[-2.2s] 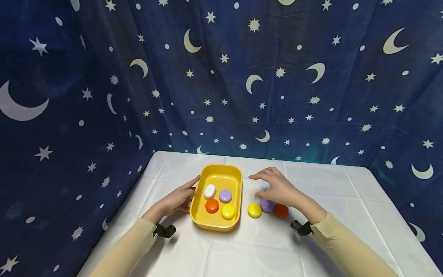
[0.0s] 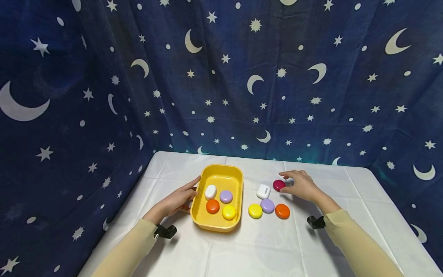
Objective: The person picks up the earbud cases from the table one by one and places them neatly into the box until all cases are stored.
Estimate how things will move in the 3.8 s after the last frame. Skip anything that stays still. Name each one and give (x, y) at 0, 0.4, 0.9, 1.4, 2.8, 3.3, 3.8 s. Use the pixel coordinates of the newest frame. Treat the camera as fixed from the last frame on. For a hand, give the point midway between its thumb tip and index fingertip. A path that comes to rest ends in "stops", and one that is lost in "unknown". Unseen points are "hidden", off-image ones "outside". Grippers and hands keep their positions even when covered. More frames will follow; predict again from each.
round magenta earbud case: (279, 185) (279, 185) (279, 185) (279, 186) (280, 185) (272, 177) (255, 174)
right hand: (282, 183) (282, 185) (282, 186) (281, 187) (281, 187) (274, 178) (257, 176)

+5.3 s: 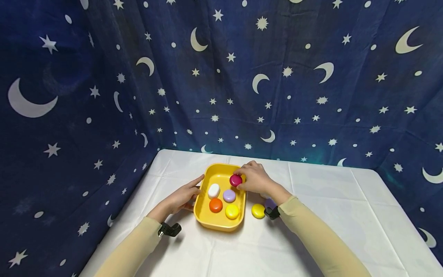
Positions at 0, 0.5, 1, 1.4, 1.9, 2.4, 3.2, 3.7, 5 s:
right hand: (237, 182) (240, 178) (250, 175) (258, 179) (272, 189) (283, 200) (288, 212) stops

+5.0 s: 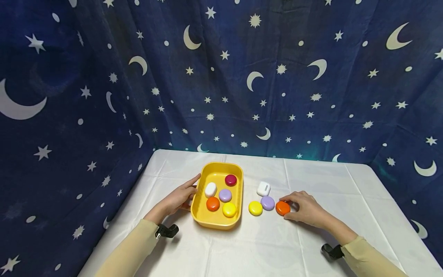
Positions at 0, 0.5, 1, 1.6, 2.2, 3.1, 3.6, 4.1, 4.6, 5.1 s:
round orange earbud case: (283, 208) (280, 197) (262, 187) (242, 181) (227, 178) (221, 185) stops
right hand: (284, 211) (281, 200) (263, 189) (243, 183) (228, 180) (226, 180) (229, 179) (238, 178) (252, 178) (264, 181)

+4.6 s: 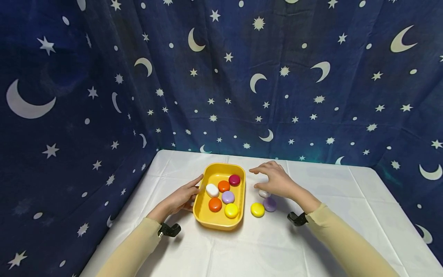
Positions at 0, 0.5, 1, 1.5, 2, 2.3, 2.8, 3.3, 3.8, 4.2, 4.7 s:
white rectangular earbud case: (264, 193) (264, 193) (264, 193) (265, 190) (266, 190) (270, 188) (270, 188) (270, 188) (270, 188) (268, 185) (265, 179)
right hand: (254, 179) (266, 182) (271, 185) (269, 187) (268, 189) (272, 188) (272, 189) (272, 189) (272, 190) (271, 186) (268, 180)

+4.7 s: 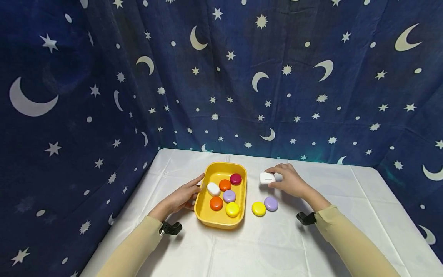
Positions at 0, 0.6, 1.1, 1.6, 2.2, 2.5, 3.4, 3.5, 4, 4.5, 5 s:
white rectangular earbud case: (267, 178) (256, 175) (244, 177) (229, 196) (221, 207) (218, 216) stops
right hand: (269, 180) (258, 177) (245, 180) (231, 199) (223, 211) (223, 209) (241, 192) (245, 191) (259, 190) (269, 191) (274, 195)

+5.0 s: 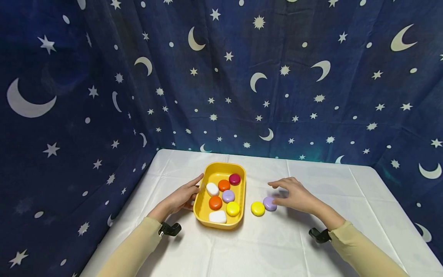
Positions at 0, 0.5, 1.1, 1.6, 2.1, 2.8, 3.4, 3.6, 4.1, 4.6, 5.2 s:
round lavender earbud case: (270, 204) (270, 204) (270, 204) (271, 204) (270, 203) (270, 194) (253, 181) (248, 179) (236, 180) (235, 188) (235, 188)
right hand: (272, 194) (273, 201) (272, 204) (271, 206) (271, 206) (271, 197) (254, 183) (249, 181) (238, 182) (241, 180) (249, 181)

